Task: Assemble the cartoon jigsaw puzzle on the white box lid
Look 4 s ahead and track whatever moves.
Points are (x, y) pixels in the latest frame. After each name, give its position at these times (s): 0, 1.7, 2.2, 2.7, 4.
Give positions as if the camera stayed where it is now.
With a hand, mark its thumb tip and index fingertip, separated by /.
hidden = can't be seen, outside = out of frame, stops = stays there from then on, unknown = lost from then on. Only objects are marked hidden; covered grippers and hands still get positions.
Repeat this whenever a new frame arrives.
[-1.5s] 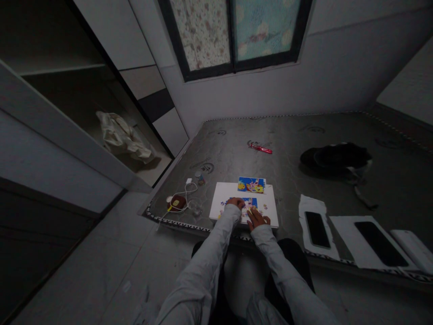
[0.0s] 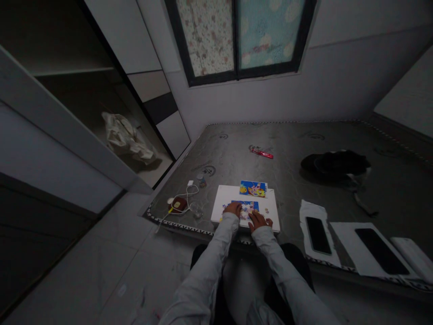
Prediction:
left hand: (241, 206)/(242, 205) (241, 218)/(245, 212) (241, 221)/(245, 211) (248, 221)/(251, 218) (239, 226)/(240, 220)

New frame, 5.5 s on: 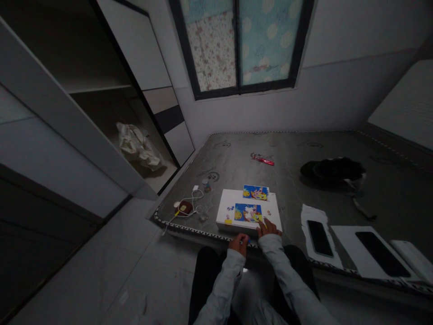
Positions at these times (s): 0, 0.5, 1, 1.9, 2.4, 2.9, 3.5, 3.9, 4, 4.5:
blue jigsaw piece: hidden (247, 241) (252, 239) (256, 252) (254, 253) (252, 244) (240, 208) (243, 204) (245, 204) (250, 204)
left hand: (245, 237)/(249, 239) (245, 238)/(248, 236) (250, 238)/(250, 235) (254, 254)/(252, 247) (251, 252)/(252, 252) (249, 245)/(249, 245) (239, 209)/(239, 208) (242, 206)/(242, 205) (244, 205)/(244, 204) (249, 206)/(248, 203)
right hand: (260, 229)/(259, 223) (257, 232)/(254, 230) (253, 243)/(252, 234) (256, 255)/(256, 249) (254, 254)/(256, 254) (252, 245)/(253, 245) (257, 197)/(259, 198) (260, 199)/(262, 198) (255, 201)/(256, 202) (253, 203)/(250, 205)

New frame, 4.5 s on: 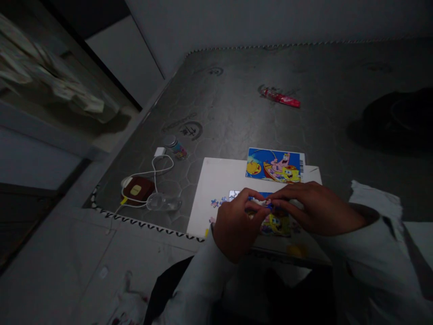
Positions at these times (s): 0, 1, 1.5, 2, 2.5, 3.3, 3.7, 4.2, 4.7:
pink and blue jigsaw piece: (214, 203) (214, 203) (214, 203) (214, 203) (214, 203) (214, 203) (214, 203) (231, 201) (258, 200)
left hand: (266, 208)/(264, 201) (263, 199)/(265, 199) (264, 199)/(263, 200) (262, 208)/(264, 206) (260, 209)/(263, 211) (215, 205)/(211, 201) (212, 207)/(214, 199) (228, 202)/(229, 200) (256, 202)/(259, 200)
right hand: (276, 201)/(266, 202) (277, 209)/(277, 207) (275, 209)/(275, 206) (275, 208)/(276, 207) (276, 209)/(274, 208) (279, 209)/(284, 212) (282, 209)/(286, 210) (280, 207)/(280, 206) (273, 203)/(272, 204)

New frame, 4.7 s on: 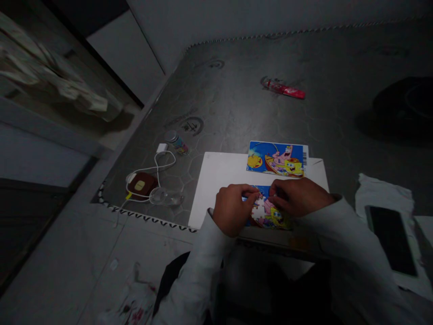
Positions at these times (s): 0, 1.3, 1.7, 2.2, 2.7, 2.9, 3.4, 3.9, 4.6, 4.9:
pink and blue jigsaw piece: (258, 193) (238, 187) (213, 194) hidden hidden hidden hidden hidden hidden hidden
blue jigsaw piece with pale line: (224, 194) (224, 194) (224, 194) (224, 200) (222, 197) (222, 198) (257, 191) stops
left hand: (257, 195)/(260, 193) (236, 186)/(236, 185) (211, 197)/(213, 192) (222, 197)/(223, 198) (220, 199)/(225, 192) (221, 201)/(222, 197) (253, 192)/(255, 191) (253, 193)/(255, 191) (251, 194)/(251, 190) (252, 194)/(252, 191)
right hand: (274, 196)/(274, 197) (276, 196)/(277, 197) (310, 192)/(307, 193) (302, 194)/(297, 193) (295, 195)/(292, 194) (293, 195)/(290, 194) (267, 202)/(267, 201) (264, 200)/(265, 201) (265, 200)/(265, 202) (261, 196)/(266, 200)

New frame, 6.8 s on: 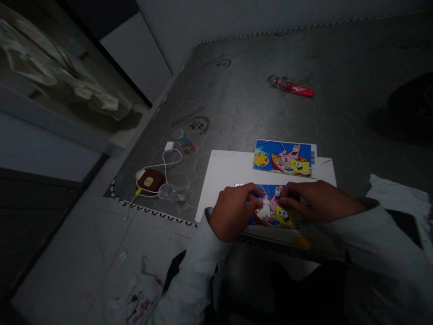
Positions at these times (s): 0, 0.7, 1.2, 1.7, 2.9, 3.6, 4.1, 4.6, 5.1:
pink and blue jigsaw piece: (260, 198) (266, 200) (267, 200) (271, 196) (268, 203) stops
left hand: (260, 201)/(263, 197) (264, 199)/(265, 199) (265, 199)/(266, 200) (271, 199)/(268, 202) (268, 204)/(259, 201) (264, 201)/(264, 199) (264, 200)/(262, 199) (249, 202)/(245, 199) (247, 208)/(243, 206)
right hand: (282, 199)/(283, 200) (280, 199)/(281, 199) (279, 199)/(279, 199) (276, 192)/(273, 198) (276, 203)/(277, 202) (276, 202)/(276, 202) (282, 202)/(279, 200) (314, 198)/(328, 197) unknown

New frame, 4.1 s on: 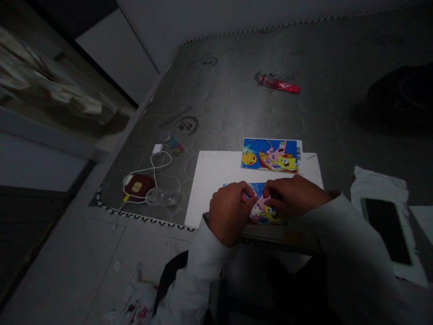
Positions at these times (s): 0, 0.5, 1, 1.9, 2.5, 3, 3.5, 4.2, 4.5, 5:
yellow and pink jigsaw piece: hidden (304, 202) hidden hidden (261, 194) (256, 202) (259, 200) (258, 202) (260, 205) (258, 206)
left hand: (253, 198)/(251, 198) (238, 202)/(234, 199) (236, 208)/(233, 206) (236, 206)/(232, 205) (254, 207)/(253, 190) (252, 206)/(256, 195) (254, 216)/(260, 199) (252, 217)/(251, 208) (257, 217)/(255, 208) (252, 213)/(253, 206)
right hand: (271, 199)/(269, 197) (301, 193)/(314, 191) unknown

